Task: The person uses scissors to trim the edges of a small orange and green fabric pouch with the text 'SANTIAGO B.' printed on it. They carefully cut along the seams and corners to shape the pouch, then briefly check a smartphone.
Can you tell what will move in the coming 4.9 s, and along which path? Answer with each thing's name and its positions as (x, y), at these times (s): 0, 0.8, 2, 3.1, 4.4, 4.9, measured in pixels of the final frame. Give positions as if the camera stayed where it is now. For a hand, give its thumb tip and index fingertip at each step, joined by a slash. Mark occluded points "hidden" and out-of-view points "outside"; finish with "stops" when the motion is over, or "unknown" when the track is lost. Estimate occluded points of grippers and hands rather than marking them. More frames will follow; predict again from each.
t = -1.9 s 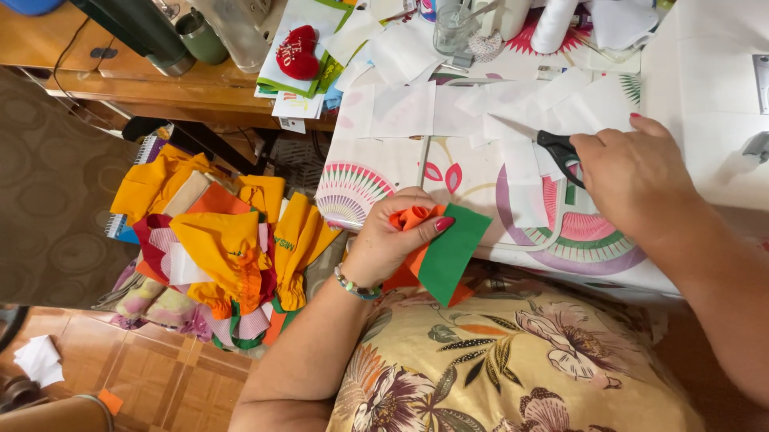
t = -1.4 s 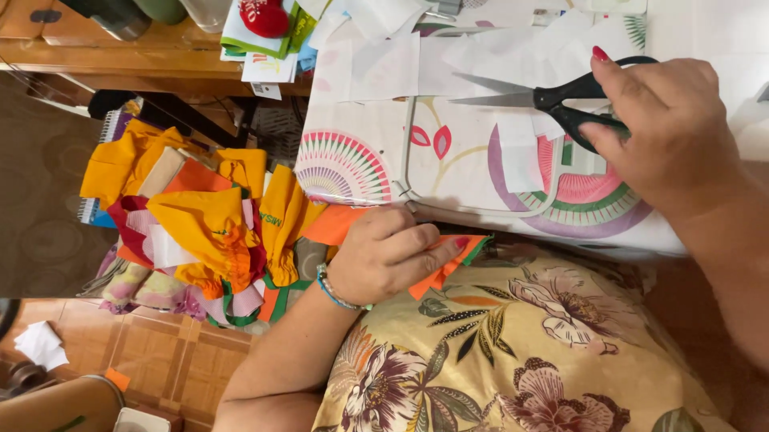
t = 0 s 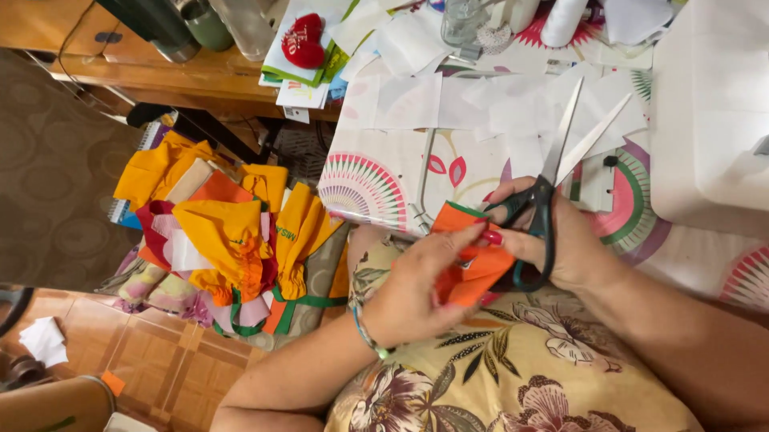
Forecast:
black-handled scissors: (543, 190) (548, 239) (531, 253) (526, 254) (518, 232) (508, 161)
orange and green fabric pouch: (471, 254) (483, 277) (482, 290) (482, 292) (477, 284) (486, 304)
left hand: (481, 296)/(479, 222) (470, 235)/(460, 238) (475, 252)/(459, 266) (469, 252)/(475, 247) (467, 239)/(457, 256) (461, 247)/(469, 261)
right hand: (499, 237)/(496, 200) (553, 285)/(547, 233) (534, 292)/(532, 245) (523, 289)/(528, 245) (530, 256)/(524, 222) (627, 197)/(628, 167)

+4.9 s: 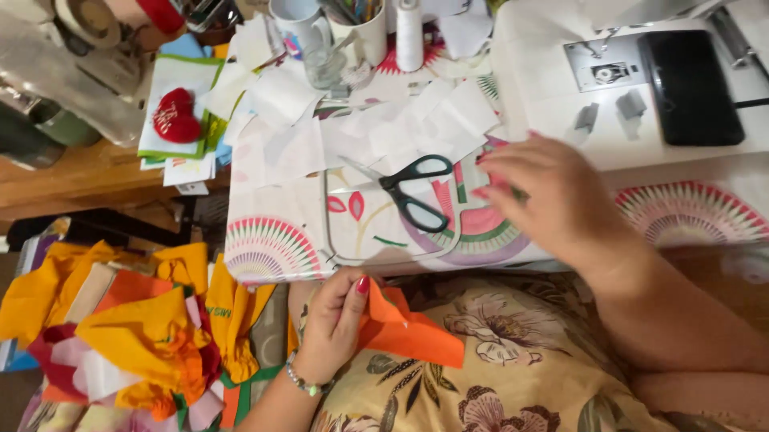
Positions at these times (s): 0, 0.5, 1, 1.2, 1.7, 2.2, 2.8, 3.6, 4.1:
orange and green fabric pouch: (402, 328) (417, 324) (367, 332) (416, 343) (349, 329) (343, 343) (379, 364) (379, 369) (374, 360)
black smartphone: (690, 88) (691, 78) (534, 205) (461, 264) (390, 293) (386, 315) (417, 250) (414, 252) (410, 256)
left hand: (363, 282)/(378, 291) (379, 277)/(393, 288) (332, 260)/(369, 277) (418, 289)/(408, 227) (343, 241)/(375, 223) (321, 249)/(386, 220) (380, 280)/(382, 238) (391, 286)/(387, 244) (386, 270)/(383, 230)
right hand: (490, 192)/(482, 167) (673, 122)/(721, 81) unknown

